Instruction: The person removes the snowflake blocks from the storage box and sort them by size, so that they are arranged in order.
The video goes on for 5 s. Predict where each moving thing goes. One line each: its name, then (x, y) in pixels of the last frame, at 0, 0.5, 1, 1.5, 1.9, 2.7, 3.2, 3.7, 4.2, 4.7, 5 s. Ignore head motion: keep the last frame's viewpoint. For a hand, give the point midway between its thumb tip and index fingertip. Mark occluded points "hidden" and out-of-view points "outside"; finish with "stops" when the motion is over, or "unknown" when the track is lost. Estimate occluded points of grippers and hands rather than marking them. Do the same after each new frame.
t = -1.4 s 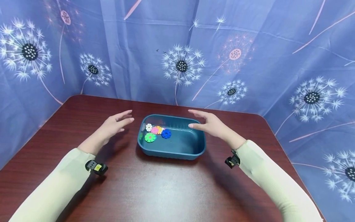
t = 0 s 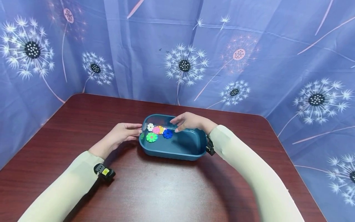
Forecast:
dark blue snowflake block: (168, 134) (168, 134) (167, 134) (162, 136) (161, 138) (163, 139) (163, 138) (163, 131) (169, 125) (172, 128) (170, 136)
right hand: (174, 126) (171, 128) (171, 131) (166, 134) (165, 136) (164, 138) (166, 135) (167, 128) (175, 123) (179, 127) (177, 136)

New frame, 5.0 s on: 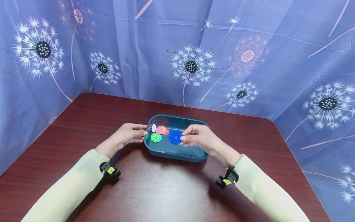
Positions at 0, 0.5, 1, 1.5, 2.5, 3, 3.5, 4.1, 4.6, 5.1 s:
dark blue snowflake block: (176, 138) (165, 157) (155, 169) (151, 171) (144, 168) stops
right hand: (182, 138) (172, 159) (161, 170) (157, 171) (150, 167) (150, 168) (157, 158) (168, 125) (166, 124) (162, 130)

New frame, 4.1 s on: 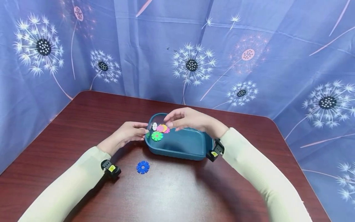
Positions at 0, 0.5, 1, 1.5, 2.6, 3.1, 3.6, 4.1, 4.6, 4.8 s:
green snowflake block: (157, 136) (157, 136) (157, 136) (157, 136) (157, 136) (161, 133) (171, 125) (179, 129) (176, 151) (172, 159)
right hand: (169, 124) (167, 123) (162, 128) (161, 132) (158, 135) (164, 129) (174, 122) (184, 126) (181, 151) (178, 160)

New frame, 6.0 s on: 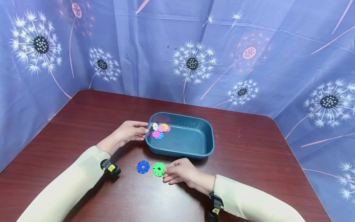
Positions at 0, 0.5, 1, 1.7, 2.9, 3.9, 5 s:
right hand: (165, 171) (165, 172) (164, 172) (170, 153) (170, 119) (165, 127) (167, 126)

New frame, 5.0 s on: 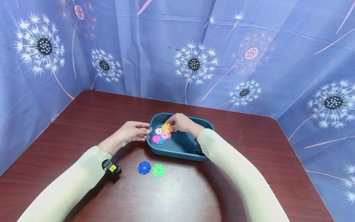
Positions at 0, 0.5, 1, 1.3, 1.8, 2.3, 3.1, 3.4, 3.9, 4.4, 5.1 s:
yellow snowflake block: (167, 128) (172, 124) (176, 119) (179, 124) (183, 145) (179, 166) (176, 173) stops
right hand: (168, 127) (175, 122) (180, 116) (183, 123) (188, 145) (183, 166) (181, 174) (180, 173) (180, 174) (179, 173) (180, 142)

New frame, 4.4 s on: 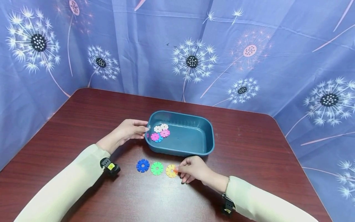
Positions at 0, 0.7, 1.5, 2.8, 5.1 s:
light blue snowflake block: (159, 139) (159, 139) (159, 139) (160, 136) (181, 141)
right hand: (178, 171) (179, 140) (165, 130) (160, 133) (188, 138)

